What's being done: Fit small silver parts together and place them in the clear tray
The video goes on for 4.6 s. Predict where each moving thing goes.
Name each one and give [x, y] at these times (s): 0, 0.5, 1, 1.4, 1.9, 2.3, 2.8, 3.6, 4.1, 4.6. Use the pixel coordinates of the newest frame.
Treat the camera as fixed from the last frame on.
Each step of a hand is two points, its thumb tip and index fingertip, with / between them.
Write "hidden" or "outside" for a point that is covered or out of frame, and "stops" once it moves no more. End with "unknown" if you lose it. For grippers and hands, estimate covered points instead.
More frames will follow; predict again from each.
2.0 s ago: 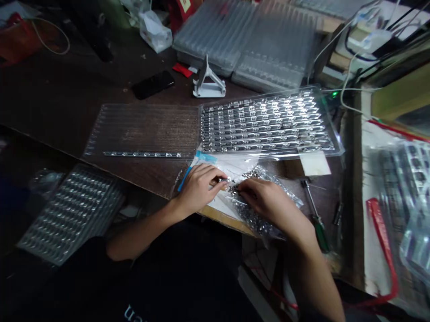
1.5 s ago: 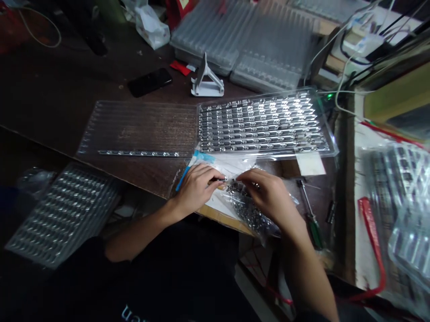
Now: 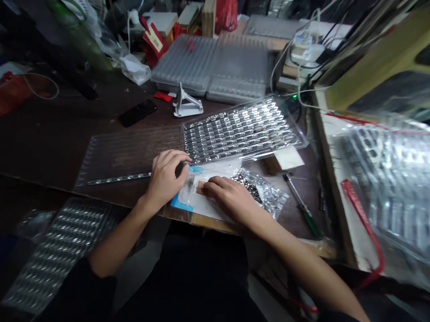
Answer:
small silver metal part: hidden hidden [205, 185] [205, 188] [196, 187] [210, 186] [213, 186] [204, 184] [176, 168] [171, 171]
left hand: [186, 165]/[190, 162] [190, 162]/[188, 162] [205, 186]/[207, 185] [204, 188]/[207, 187] [195, 190]/[196, 185] [209, 188]/[208, 188] [213, 187]/[211, 188] [203, 185]/[203, 181] [173, 169]/[177, 168] [168, 168]/[175, 163]
right hand: [212, 192]/[205, 188] [234, 190]/[231, 193] [227, 184]/[216, 185] [221, 185]/[215, 186] [209, 192]/[203, 191] [225, 186]/[224, 188] [228, 186]/[227, 188] [215, 186]/[208, 187] [211, 188]/[203, 183] [241, 192]/[238, 193]

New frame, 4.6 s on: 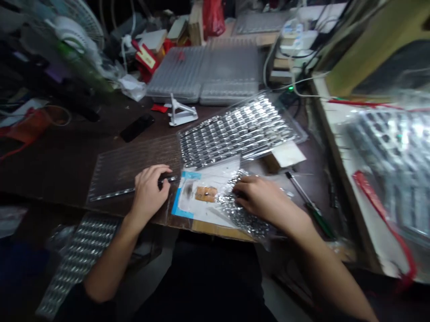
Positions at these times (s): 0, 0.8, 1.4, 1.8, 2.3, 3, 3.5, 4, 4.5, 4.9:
small silver metal part: hidden [280, 142] [204, 193] [197, 187] [194, 188] [213, 190] [208, 191] [178, 178] stops
left hand: [167, 177]/[173, 171] [276, 146]/[276, 146] [204, 193]/[204, 192] [194, 188]/[196, 188] [193, 190]/[193, 189] [213, 190]/[211, 192] [209, 190]/[208, 192] [176, 181]/[176, 175] [171, 177]/[173, 177] [197, 167]/[198, 165]
right hand: [241, 195]/[238, 196] [238, 185]/[230, 188] [224, 182]/[219, 184] [212, 190]/[206, 192] [210, 199]/[205, 199] [225, 198]/[223, 200] [224, 183]/[217, 184] [211, 198]/[200, 195] [225, 192]/[222, 190] [228, 194]/[229, 200]

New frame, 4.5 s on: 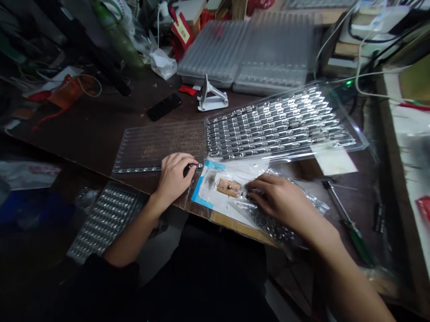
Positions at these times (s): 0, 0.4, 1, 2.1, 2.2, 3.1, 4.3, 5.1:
small silver metal part: hidden [221, 158] [225, 187] [218, 187] [218, 186] [236, 187] [192, 161] hidden
left hand: [193, 166]/[196, 166] [223, 159]/[224, 157] [223, 186]/[225, 186] [218, 189]/[218, 186] [218, 187]/[217, 185] [236, 188]/[234, 188] [192, 159]/[193, 160] [237, 156]/[235, 156]
right hand: [250, 191]/[246, 188] [254, 194]/[252, 200] [246, 194]/[246, 192] [234, 193]/[225, 191] [233, 193]/[225, 191] [252, 189]/[246, 190] [248, 186]/[240, 184] [255, 192]/[247, 192]

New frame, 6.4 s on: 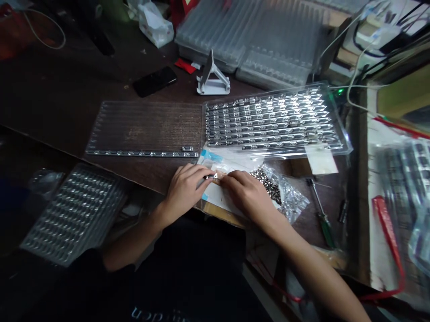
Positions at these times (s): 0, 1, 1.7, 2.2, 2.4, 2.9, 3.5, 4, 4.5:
small silver metal part: [212, 176] [234, 178] [213, 163] [188, 147] [188, 147] [183, 146] [182, 148] stops
small silver metal part: hidden hidden hidden hidden hidden hidden hidden [236, 150] [236, 160]
left hand: [212, 178]/[214, 174] [233, 180]/[233, 180] [212, 162]/[214, 162] [186, 146]/[188, 144] [186, 145]/[190, 143] [180, 143]/[181, 144] [181, 145]/[184, 145] [232, 151]/[236, 149] [235, 160]/[237, 160]
right hand: [227, 183]/[219, 181] [242, 187]/[240, 188] [234, 177]/[226, 176] [232, 182]/[222, 175] [246, 183]/[242, 179] [252, 190]/[248, 191] [251, 187]/[246, 192] [261, 189]/[241, 186] [257, 177]/[248, 179]

